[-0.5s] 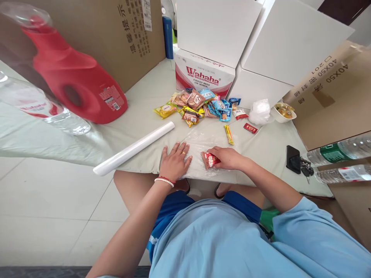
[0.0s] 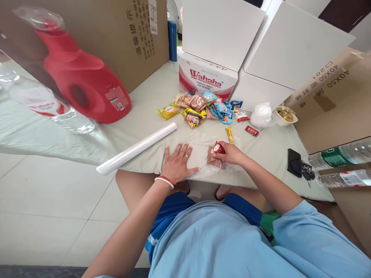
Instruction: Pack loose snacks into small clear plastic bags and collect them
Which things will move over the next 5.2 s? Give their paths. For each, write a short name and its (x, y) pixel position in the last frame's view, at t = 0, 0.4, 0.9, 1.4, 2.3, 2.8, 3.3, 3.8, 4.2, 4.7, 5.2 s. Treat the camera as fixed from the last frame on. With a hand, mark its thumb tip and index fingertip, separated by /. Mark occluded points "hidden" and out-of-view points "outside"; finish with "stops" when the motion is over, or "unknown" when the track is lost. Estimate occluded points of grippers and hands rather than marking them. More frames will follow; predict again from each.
red snack packet: (219, 149) (217, 154) (210, 156) (211, 155) (219, 155) (219, 155) (216, 156) (213, 156) (217, 156) (219, 156) (215, 153)
brown snack packet: (215, 159) (215, 159) (215, 159) (215, 159) (215, 159) (215, 159) (227, 145) hidden hidden hidden hidden
clear plastic bag: (211, 154) (211, 154) (211, 154) (211, 154) (219, 156) (218, 154) (217, 153) (215, 152) (221, 152) (226, 155) (219, 151)
left hand: (199, 167)/(193, 148) (200, 169)/(194, 148) (199, 169)/(194, 148) (191, 163)/(190, 150) (192, 163)/(188, 164) (193, 147)/(187, 153) (192, 148)/(189, 153) (182, 141)/(180, 140) (214, 157)/(216, 156) (214, 157)/(215, 159) (208, 159)/(211, 161)
right hand: (214, 155)/(217, 149) (218, 161)/(216, 148) (211, 167)/(208, 147) (211, 163)/(209, 148) (235, 167)/(234, 166) (235, 158)/(234, 155) (214, 157)/(210, 150) (213, 151)/(210, 153) (216, 149)/(213, 151) (216, 143)/(215, 143) (215, 163)/(207, 157)

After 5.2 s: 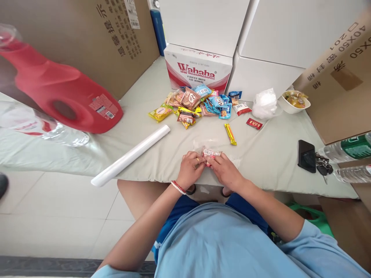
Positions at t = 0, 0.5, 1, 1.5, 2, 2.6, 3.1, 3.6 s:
red snack packet: (211, 155) (207, 157) (206, 156) (208, 154) (207, 157) (210, 155) (209, 155) (203, 156)
clear plastic bag: (213, 154) (210, 157) (207, 157) (211, 156) (207, 158) (210, 155) (211, 157) (203, 156)
left hand: (204, 162)/(208, 164) (195, 151)/(199, 149) (188, 143)/(184, 145) (210, 154)/(207, 147) (192, 159)/(187, 158) (210, 165)/(214, 159) (208, 170)/(212, 158) (197, 159)/(197, 155)
right hand: (212, 166)/(203, 159) (214, 165)/(200, 163) (212, 166)/(198, 166) (210, 166)/(198, 164) (211, 165)/(198, 166) (221, 163)/(212, 166) (227, 160)/(226, 162) (209, 153)/(207, 153)

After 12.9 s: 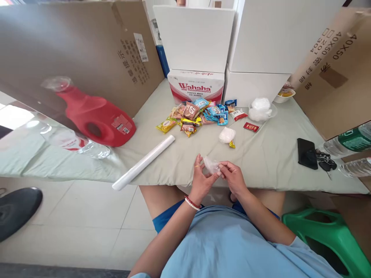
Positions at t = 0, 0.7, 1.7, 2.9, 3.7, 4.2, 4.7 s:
clear plastic bag: (211, 165) (215, 166) (233, 178) (226, 154) (228, 167) (203, 157) (210, 152)
left hand: (217, 170)/(202, 156) (206, 168)/(203, 169) (223, 169)/(224, 172) (218, 159)/(207, 148) (220, 165)/(215, 176) (181, 156)/(177, 155) (191, 164)/(194, 161)
right hand: (220, 164)/(218, 166) (227, 168)/(230, 156) (238, 170)/(235, 173) (240, 163)/(238, 165) (224, 160)/(226, 145) (224, 147)/(227, 150) (228, 163)/(228, 167)

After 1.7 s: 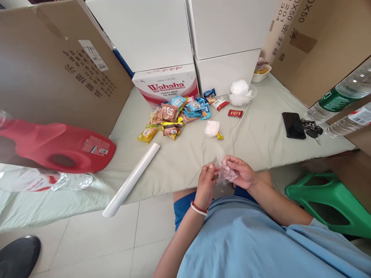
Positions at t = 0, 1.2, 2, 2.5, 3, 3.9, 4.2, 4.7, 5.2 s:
clear plastic bag: (225, 171) (213, 148) (219, 160) (194, 158) (201, 150) (199, 149) (202, 156) (205, 158) (208, 161)
left hand: (214, 164)/(217, 166) (206, 155)/(194, 147) (210, 161)/(208, 173) (168, 162)/(164, 163) (181, 168)/(184, 164) (182, 153)/(182, 156) (176, 173)/(177, 177) (181, 164)/(183, 162) (181, 173)/(183, 171)
right hand: (227, 162)/(226, 165) (228, 154)/(228, 156) (212, 155)/(211, 139) (211, 141)/(216, 143) (219, 156)/(220, 160) (213, 157)/(216, 157) (221, 158)/(227, 164) (219, 163)/(225, 168) (231, 150)/(231, 143)

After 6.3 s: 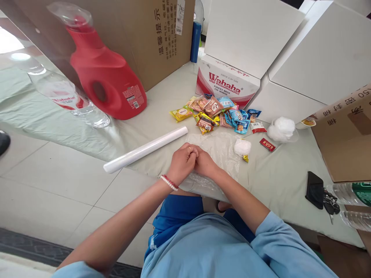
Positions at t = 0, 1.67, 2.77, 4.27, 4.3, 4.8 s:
clear plastic bag: (213, 161) (211, 171) stops
small white wad of plastic bags: (242, 147) (286, 124) stops
light blue snack packet: (236, 115) (236, 115) (236, 115) (211, 160) (212, 159) (214, 165)
left hand: (193, 154)/(199, 158) (200, 171)/(202, 156) (199, 155)/(200, 145) stops
right hand: (191, 159)/(185, 155) (292, 124)/(303, 121) (192, 200)/(189, 184) (213, 167)/(208, 152) (213, 166)/(208, 151) (233, 133)/(235, 123)

